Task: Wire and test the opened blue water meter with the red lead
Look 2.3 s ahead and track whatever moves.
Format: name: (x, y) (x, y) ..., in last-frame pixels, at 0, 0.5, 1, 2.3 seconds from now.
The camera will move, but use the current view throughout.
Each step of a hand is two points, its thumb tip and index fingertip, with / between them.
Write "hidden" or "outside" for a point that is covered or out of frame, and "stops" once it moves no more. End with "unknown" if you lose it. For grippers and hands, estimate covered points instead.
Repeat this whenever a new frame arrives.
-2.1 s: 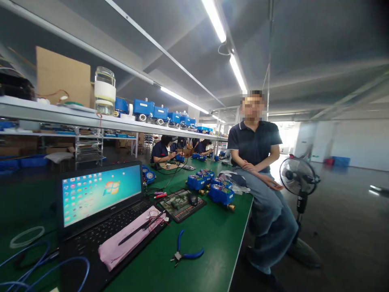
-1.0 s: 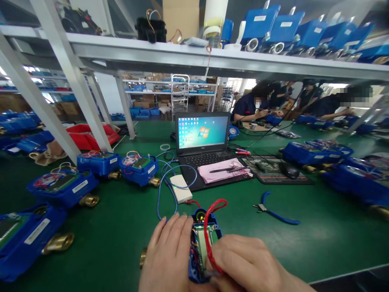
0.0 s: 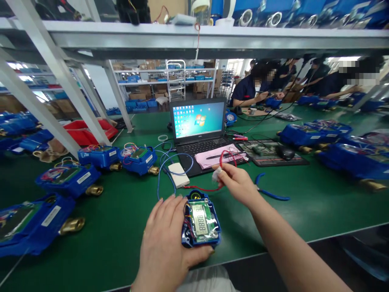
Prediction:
open blue water meter with LCD: (188, 223) (194, 224) (194, 226) (196, 215)
red test lead with white connector: (222, 169) (230, 181) stops
left hand: (205, 244)/(189, 202) (204, 243)/(189, 196) (195, 238)/(193, 193) (194, 222)/(190, 193)
right hand: (217, 171)/(212, 175) (211, 247)/(208, 199) (212, 232)/(212, 195) (226, 256)/(227, 218)

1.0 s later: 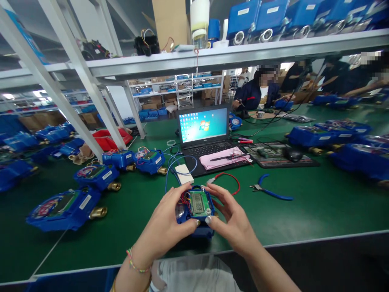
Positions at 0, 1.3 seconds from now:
open blue water meter with LCD: (193, 211) (194, 202)
left hand: (193, 219)/(192, 185) (193, 208)/(191, 186)
right hand: (207, 217)/(209, 187) (217, 233)/(220, 205)

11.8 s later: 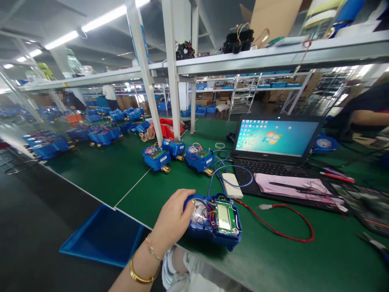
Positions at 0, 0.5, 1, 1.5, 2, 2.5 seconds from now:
left hand: (192, 202)/(196, 194) (208, 205)/(213, 204) (209, 203)/(213, 202) (210, 197)/(210, 189) (209, 207)/(207, 194) (200, 200)/(201, 193)

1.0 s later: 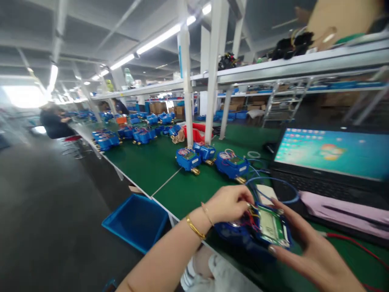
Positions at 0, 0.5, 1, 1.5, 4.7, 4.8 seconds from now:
open blue water meter with LCD: (252, 229) (249, 221) (249, 221) (248, 222) (252, 222) (252, 223)
blue-handled cutting pliers: outside outside outside outside (258, 264) (247, 251)
left hand: (245, 207)/(251, 206) (250, 200)/(248, 193) (249, 208)/(245, 197) (236, 202)/(238, 195) (237, 200)/(227, 203) (237, 200)/(227, 203)

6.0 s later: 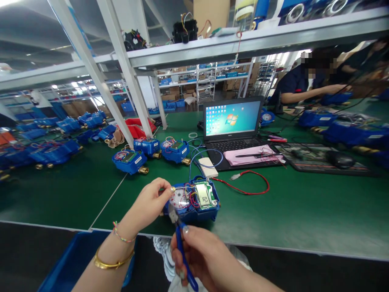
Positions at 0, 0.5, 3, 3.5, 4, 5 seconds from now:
open blue water meter with LCD: (193, 201) (190, 200) hidden hidden (191, 198) (190, 190)
red test lead with white connector: (253, 181) (253, 181) (264, 165) (249, 172) (266, 173) (291, 191)
blue-handled cutting pliers: (181, 237) (284, 192) (305, 185) stops
left hand: (176, 188)/(171, 195) (179, 184)/(176, 185) unknown
right hand: (181, 232)/(172, 254) (275, 195)/(279, 184) (237, 167)/(244, 163) (237, 164)/(246, 166) (252, 177)/(254, 174) (270, 195)/(268, 194)

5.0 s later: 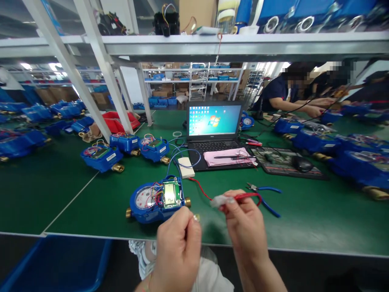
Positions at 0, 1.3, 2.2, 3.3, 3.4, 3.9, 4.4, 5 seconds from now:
red test lead with white connector: (234, 199) (224, 189) (220, 190) (219, 193) (219, 193) (224, 196) stops
red lighter: (254, 144) (254, 144) (251, 143) (241, 171) (238, 176) (234, 180) stops
left hand: (190, 217)/(191, 239) (228, 179)/(224, 188) (222, 179)/(226, 195) (225, 180)/(221, 192) (225, 180)/(221, 192) (230, 184)/(225, 195) stops
right hand: (228, 199)/(229, 198) (255, 224)/(240, 229) (252, 145)/(255, 143) (239, 169)/(240, 178) (234, 175)/(239, 182) (236, 180)/(235, 188) stops

